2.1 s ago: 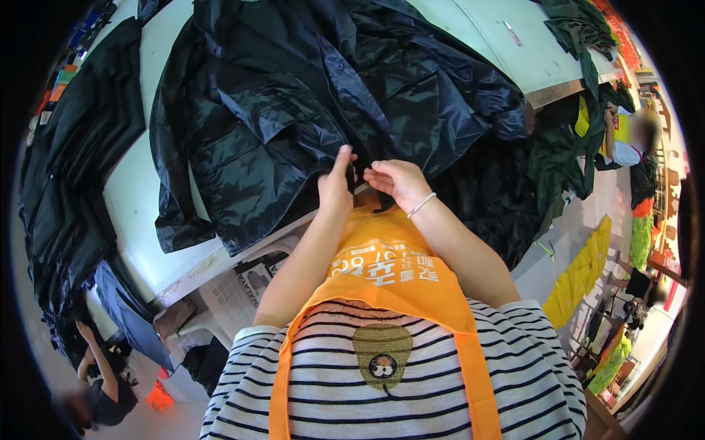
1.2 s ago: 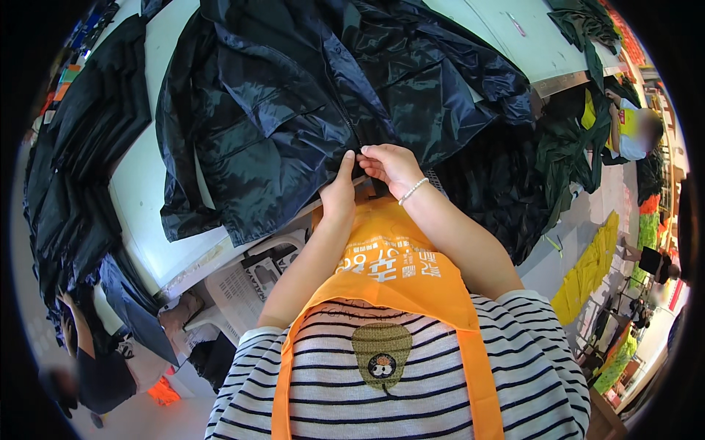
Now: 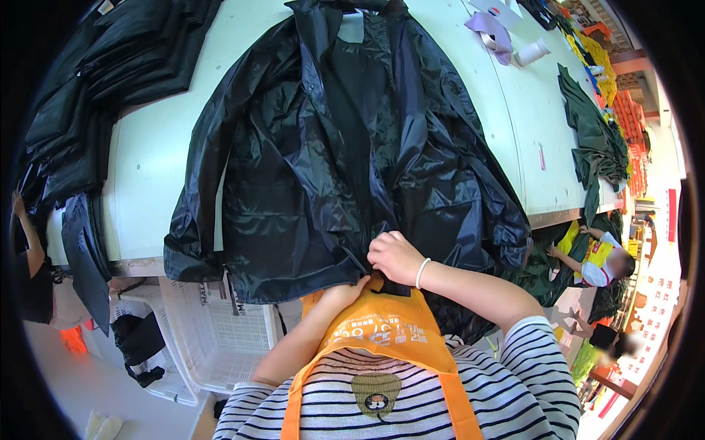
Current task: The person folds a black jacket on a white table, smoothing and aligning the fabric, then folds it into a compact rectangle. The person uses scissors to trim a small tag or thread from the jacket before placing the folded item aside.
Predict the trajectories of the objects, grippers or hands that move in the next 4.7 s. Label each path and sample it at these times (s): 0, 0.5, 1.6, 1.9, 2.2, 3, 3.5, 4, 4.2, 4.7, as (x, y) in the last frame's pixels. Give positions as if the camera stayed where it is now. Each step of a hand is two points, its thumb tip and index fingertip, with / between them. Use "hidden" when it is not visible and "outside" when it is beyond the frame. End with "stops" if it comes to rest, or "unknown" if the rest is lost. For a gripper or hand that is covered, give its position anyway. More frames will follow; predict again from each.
black jacket: (347, 148) (350, 150) (344, 157) (350, 156) (352, 160) (347, 169) (346, 157) (355, 139) (355, 136) (351, 118)
left hand: (368, 277)/(363, 263) (379, 284)/(369, 265) (390, 282)/(372, 283) (377, 209)/(349, 176) (383, 212)/(349, 175) (405, 228)/(375, 198) (403, 245)/(385, 223) (336, 79)/(306, 88) (339, 82)/(319, 86) (335, 63)/(338, 67)
right hand: (376, 267)/(376, 263) (386, 264)/(382, 260) (389, 192)/(388, 176) (390, 189)/(400, 149) (402, 184)/(405, 153) (375, 131)/(373, 127) (349, 51)/(346, 44) (371, 74)/(376, 70) (357, 76)/(357, 73) (342, 74)/(345, 71)

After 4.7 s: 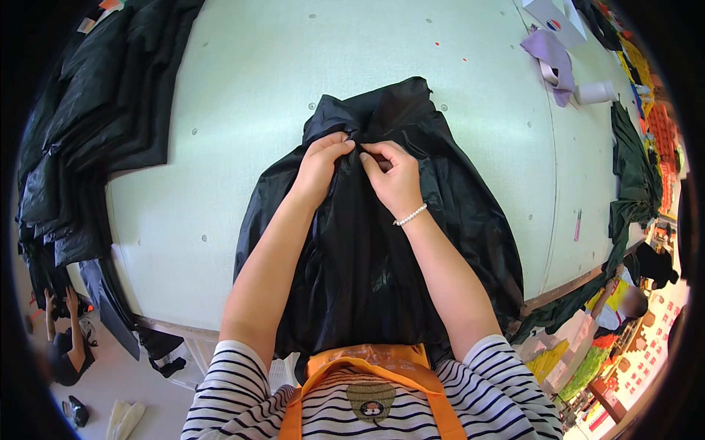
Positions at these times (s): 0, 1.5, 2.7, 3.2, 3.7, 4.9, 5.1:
black jacket: (369, 225) (388, 242) (393, 275) (406, 245) (402, 218) (390, 235) (391, 236)
left hand: (349, 139)/(353, 148) (368, 276)/(353, 281) (265, 304)/(232, 297) (178, 191)/(165, 196) (304, 223)/(283, 186) (385, 292)/(372, 308) (387, 292)/(376, 308)
right hand: (359, 157)/(363, 150) (404, 290)/(408, 287) (474, 268)/(503, 257) (542, 199)/(543, 198) (474, 221)/(497, 186) (394, 313)/(395, 307) (389, 314)/(393, 309)

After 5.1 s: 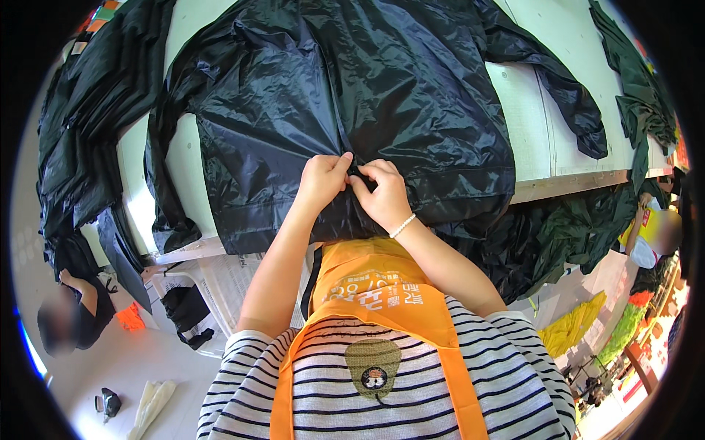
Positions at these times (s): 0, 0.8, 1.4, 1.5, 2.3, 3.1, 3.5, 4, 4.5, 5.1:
black jacket: (342, 99) (345, 118) (357, 130) (358, 140) (356, 153) (355, 140) (353, 129) (349, 96) (336, 96) (338, 194)
left hand: (348, 154)/(344, 179) (334, 231)/(350, 232) (370, 265)/(370, 260) (372, 264)/(372, 261) (383, 282)/(387, 278) (380, 277)/(383, 275) (382, 277)/(383, 277) (366, 262)/(364, 260) (326, 237)/(320, 234) (434, 411)/(452, 396)
right hand: (354, 179)/(359, 173) (346, 148)/(356, 140) (411, 246)/(423, 240) (407, 255)/(419, 246) (390, 295)/(386, 283) (398, 285)/(387, 274) (371, 209)/(388, 195) (350, 240)/(351, 222) (487, 42)/(496, 36) (400, 169)/(391, 170)

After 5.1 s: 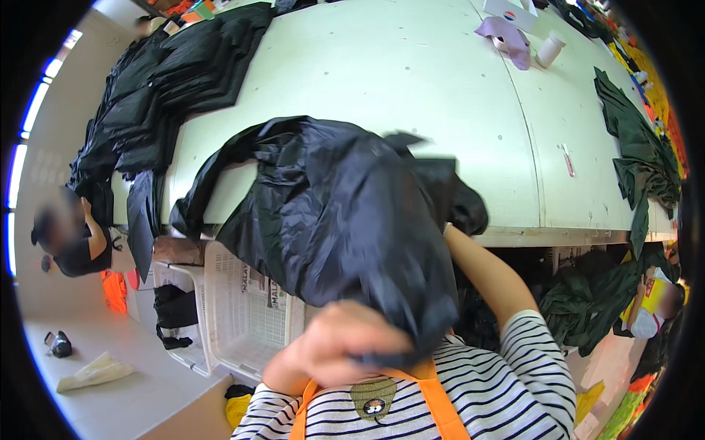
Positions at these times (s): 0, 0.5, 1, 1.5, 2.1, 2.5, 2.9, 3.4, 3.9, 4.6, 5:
black jacket: (347, 220) (415, 298) (513, 309) (383, 158) (361, 170) (376, 173) (376, 175) (369, 175) (369, 175) (369, 175) (371, 167)
left hand: (374, 354)/(395, 340) outside (294, 337)/(293, 329) (281, 227)/(238, 210) (194, 176)/(180, 173) (254, 82)/(248, 93) (284, 46)/(284, 48) (254, 52)/(236, 44) (258, 176)/(238, 165) (260, 222)/(238, 229) (270, 248)/(284, 251)
right hand: (400, 204)/(393, 207) (461, 299)/(457, 286) (645, 296)/(659, 277) (351, 98)/(346, 66) (436, 132)/(439, 115) (478, 66)/(490, 64) (487, 59)/(498, 66) (499, 64)/(506, 53) (426, 162)/(439, 138) (402, 159)/(406, 136) (524, 184)/(539, 186)

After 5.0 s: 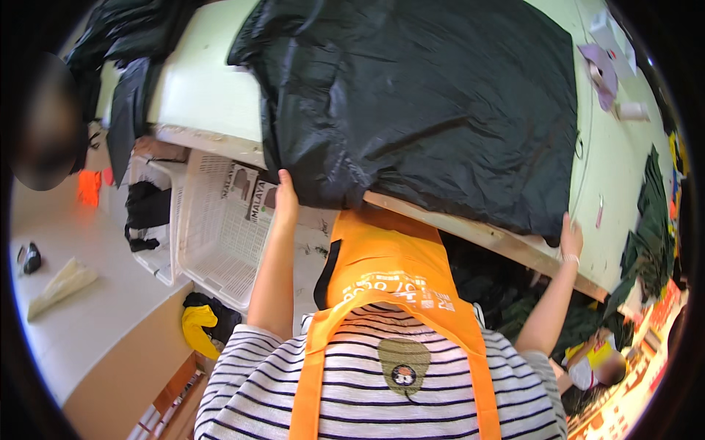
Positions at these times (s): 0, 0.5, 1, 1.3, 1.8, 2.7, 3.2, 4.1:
black jacket: (408, 110) (419, 117) (409, 121) (402, 126) (401, 73) (402, 89) (412, 90) (430, 91)
left hand: (280, 171)/(291, 176) (227, 168)/(241, 167) (241, 191)/(242, 194) (201, 179)/(220, 171) (242, 68)/(234, 67) (251, 89)/(235, 91) (251, 90)/(234, 89) (424, 85)/(431, 53)
right hand: (561, 210)/(569, 217) (558, 242)/(562, 244) (527, 269)/(540, 256) (539, 274)/(544, 265) (581, 168)/(572, 173) (315, 220)/(323, 212) (468, 165)/(476, 188) (571, 173)/(573, 178)

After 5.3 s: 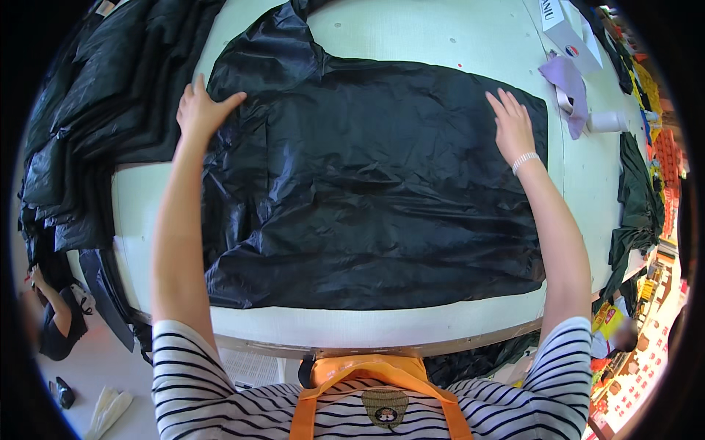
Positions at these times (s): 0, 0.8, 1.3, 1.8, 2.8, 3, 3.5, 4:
black jacket: (369, 181) (392, 258) (380, 254) (333, 257) (364, 278) (378, 283) (383, 286) (376, 308)
left hand: (239, 99)/(199, 79) (212, 290)/(192, 274) (226, 303)/(223, 286) (241, 303)/(235, 289) (244, 304)/(236, 303) (239, 295)/(230, 295) (234, 286)/(227, 284) (229, 298)/(222, 295)
right hand: (503, 119)/(489, 93) (522, 275)/(513, 261) (482, 289)/(483, 270) (383, 166)/(403, 164) (525, 295)/(517, 288) (539, 299)/(531, 296) (521, 285)/(513, 286) (547, 321)/(540, 312)

